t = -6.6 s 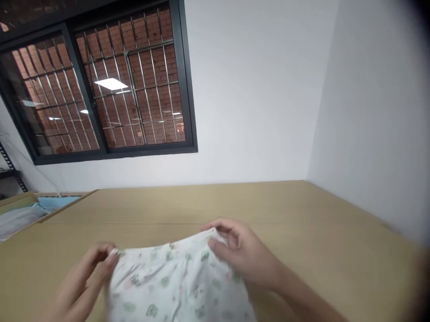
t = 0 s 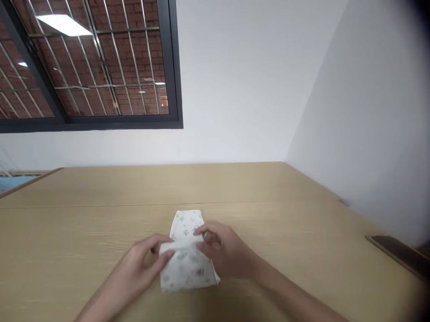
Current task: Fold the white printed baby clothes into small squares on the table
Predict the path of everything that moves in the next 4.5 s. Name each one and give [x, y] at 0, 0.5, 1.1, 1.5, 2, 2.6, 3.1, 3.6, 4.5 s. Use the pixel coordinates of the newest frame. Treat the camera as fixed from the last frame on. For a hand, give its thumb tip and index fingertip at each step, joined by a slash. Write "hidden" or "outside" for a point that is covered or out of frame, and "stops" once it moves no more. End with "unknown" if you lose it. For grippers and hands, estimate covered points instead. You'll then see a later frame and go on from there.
white printed baby pants: [188, 255] [190, 244] [186, 237] [188, 245] [188, 241] [188, 224] [191, 221] [188, 219] [190, 215]
left hand: [169, 248]/[172, 244] [183, 223]/[184, 215] [190, 291]/[185, 275] [190, 286]/[185, 270] [165, 269]/[180, 261] [181, 221]/[176, 209] [182, 216]/[182, 206] [191, 234]/[188, 214] [181, 218]/[183, 212]
right hand: [200, 246]/[195, 239] [198, 213]/[195, 208] [176, 267]/[166, 248] [181, 234]/[174, 218] [201, 280]/[194, 249] [201, 217]/[202, 221] [199, 210]/[199, 202] [189, 230]/[188, 211] [201, 208]/[199, 204]

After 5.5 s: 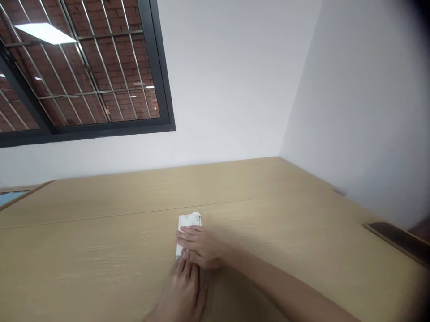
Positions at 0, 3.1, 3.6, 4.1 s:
white printed baby pants: [189, 231] outside [193, 249] [194, 225]
right hand: [185, 255]/[174, 242] [193, 274]/[190, 267] [223, 218]/[211, 218] [212, 196]/[209, 198]

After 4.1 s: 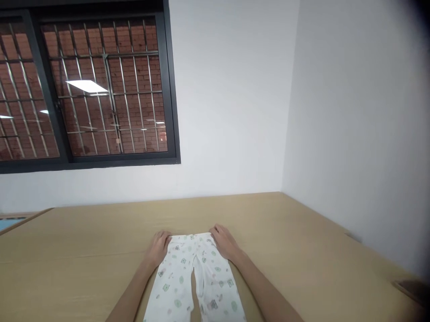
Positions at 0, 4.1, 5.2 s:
white printed baby pants: [193, 273] [165, 317] outside
left hand: [169, 237]/[172, 239] outside outside
right hand: [214, 235]/[210, 237] [168, 262]/[164, 251] outside

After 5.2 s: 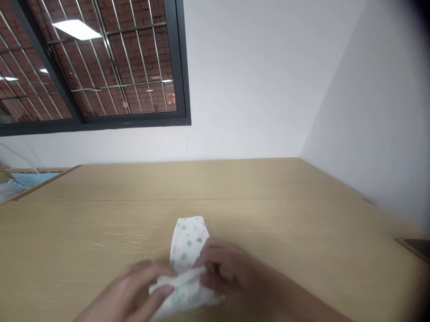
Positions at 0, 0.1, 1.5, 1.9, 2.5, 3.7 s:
white printed baby pants: [188, 266] [190, 267] [192, 253] [191, 253] [190, 238] [192, 229]
left hand: [167, 285]/[174, 274] [173, 258]/[179, 253] [206, 306]/[193, 277] [176, 290]/[183, 280] [173, 260]/[174, 247] [190, 249]/[186, 222]
right hand: [204, 276]/[198, 278] [203, 252]/[196, 251] [184, 237]/[175, 221] [191, 244]/[186, 235] [207, 244]/[208, 249] [197, 239]/[192, 220]

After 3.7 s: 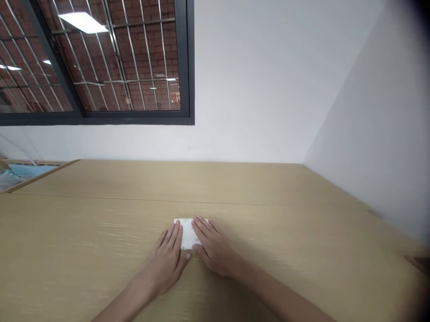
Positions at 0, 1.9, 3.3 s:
right hand: [195, 246]/[191, 224] [176, 259]/[163, 246] [204, 222]/[203, 215]

